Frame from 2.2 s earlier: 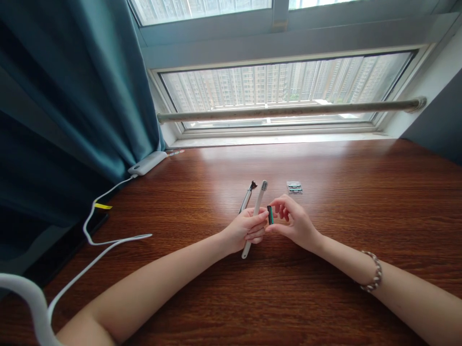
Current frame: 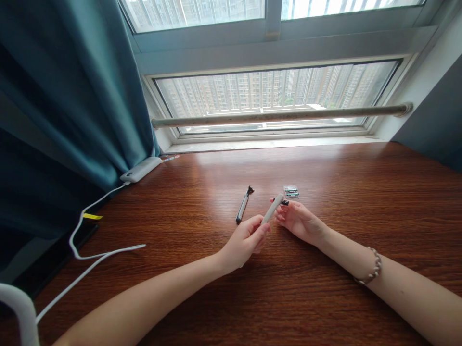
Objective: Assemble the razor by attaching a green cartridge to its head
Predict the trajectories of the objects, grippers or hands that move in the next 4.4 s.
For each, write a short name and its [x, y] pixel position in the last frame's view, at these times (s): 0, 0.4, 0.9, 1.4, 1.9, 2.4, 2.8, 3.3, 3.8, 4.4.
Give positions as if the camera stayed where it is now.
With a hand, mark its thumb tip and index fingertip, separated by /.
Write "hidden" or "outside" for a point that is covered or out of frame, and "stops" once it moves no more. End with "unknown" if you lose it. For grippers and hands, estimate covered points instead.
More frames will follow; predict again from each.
right hand: [289, 205]/[276, 205] [288, 206]/[275, 202] [288, 205]/[277, 202] [290, 204]/[282, 206] [290, 203]/[283, 204] [285, 207]/[279, 200] [281, 210]/[280, 193] stops

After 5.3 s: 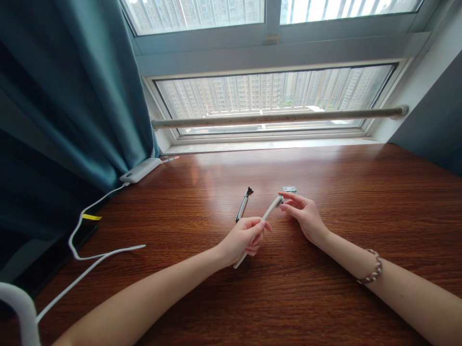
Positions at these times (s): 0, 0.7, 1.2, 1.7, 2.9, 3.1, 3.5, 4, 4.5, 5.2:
right hand: [281, 206]/[279, 194] [282, 206]/[279, 196] [279, 209]/[276, 196] [279, 210]/[278, 197] [284, 201]/[277, 201] [280, 204]/[275, 200] [278, 214]/[276, 209] [281, 211]/[277, 205] [278, 210]/[274, 201] [279, 217]/[286, 186]

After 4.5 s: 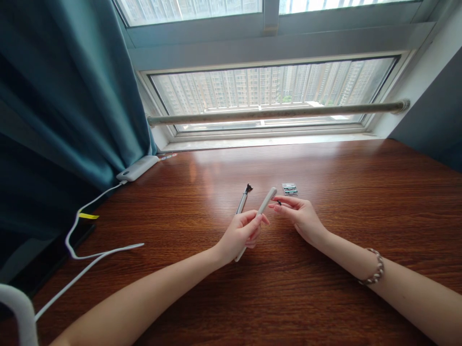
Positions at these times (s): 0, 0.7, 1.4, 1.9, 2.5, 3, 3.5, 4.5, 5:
green razor cartridge: [279, 203] [279, 203] [267, 220] [265, 218] [277, 205] [279, 204] [282, 202] [278, 205] [281, 205]
right hand: [278, 207]/[274, 198] [278, 214]/[286, 183] [270, 235]/[273, 193] [269, 232]/[266, 216] [278, 211]/[276, 203] [278, 210]/[278, 203] [280, 207]/[281, 200] [281, 208]/[279, 202] [287, 198]/[283, 192]

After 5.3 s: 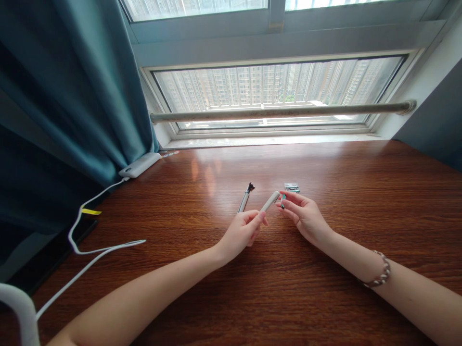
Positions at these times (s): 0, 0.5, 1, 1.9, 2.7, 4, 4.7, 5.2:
white toothbrush: [257, 218] [257, 220] [258, 223] [258, 220] [257, 220] [254, 232] [250, 232] [268, 223]
green razor cartridge: [283, 202] [280, 202] [283, 200] [282, 199] [282, 201] [284, 197] [288, 213] [298, 214]
left hand: [265, 213]/[267, 226] [265, 213]/[268, 227] [266, 215]/[271, 229] [265, 215]/[269, 227] [265, 214]/[269, 227] [258, 209]/[270, 226] [258, 212]/[257, 216] [275, 208]/[271, 217]
right hand: [285, 202]/[282, 192] [280, 210]/[277, 193] [288, 201]/[280, 192] [288, 202]/[277, 195] [286, 205]/[276, 196] [288, 200]/[281, 193] [287, 220]/[283, 206] [299, 222]/[295, 205]

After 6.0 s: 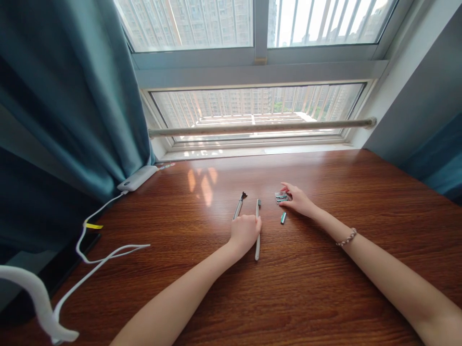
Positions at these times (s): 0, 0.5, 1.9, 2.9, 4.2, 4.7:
clear cartridge case with spare blades: [282, 197] [281, 207] [268, 219] [278, 224] [270, 220] [270, 221]
left hand: [260, 217]/[255, 226] [261, 216]/[254, 225] [274, 232]/[265, 215] [276, 231]/[272, 219] [276, 230]/[267, 215] [277, 234]/[266, 218]
right hand: [281, 203]/[281, 184] [282, 215]/[282, 187] [285, 219]/[286, 198] [278, 234]/[276, 208] [279, 229]/[276, 215] [280, 228]/[276, 215]

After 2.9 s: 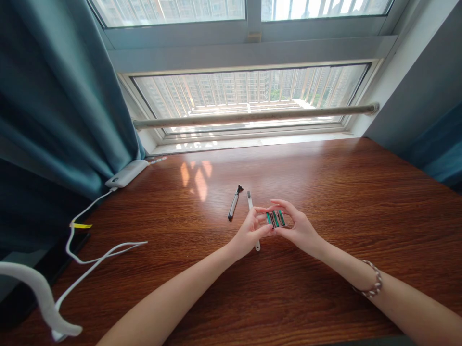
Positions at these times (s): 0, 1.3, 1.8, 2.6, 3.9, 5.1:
white toothbrush: [253, 220] [253, 220] [253, 220] [253, 220] [253, 220] [275, 207]
green razor cartridge: [282, 218] [274, 215] [274, 214] [273, 215] [282, 227] hidden
clear cartridge case with spare blades: [274, 219] [266, 215] [266, 216] [267, 219] [273, 209] [298, 193]
left hand: [272, 226]/[268, 214] [273, 226]/[263, 210] [273, 229]/[262, 213] [274, 230]/[264, 215] [270, 224]/[266, 203] [283, 221]/[281, 223]
right hand: [275, 229]/[272, 202] [276, 223]/[273, 209] [277, 223]/[273, 209] [279, 219]/[271, 211] [280, 219]/[276, 202] [283, 228]/[280, 226]

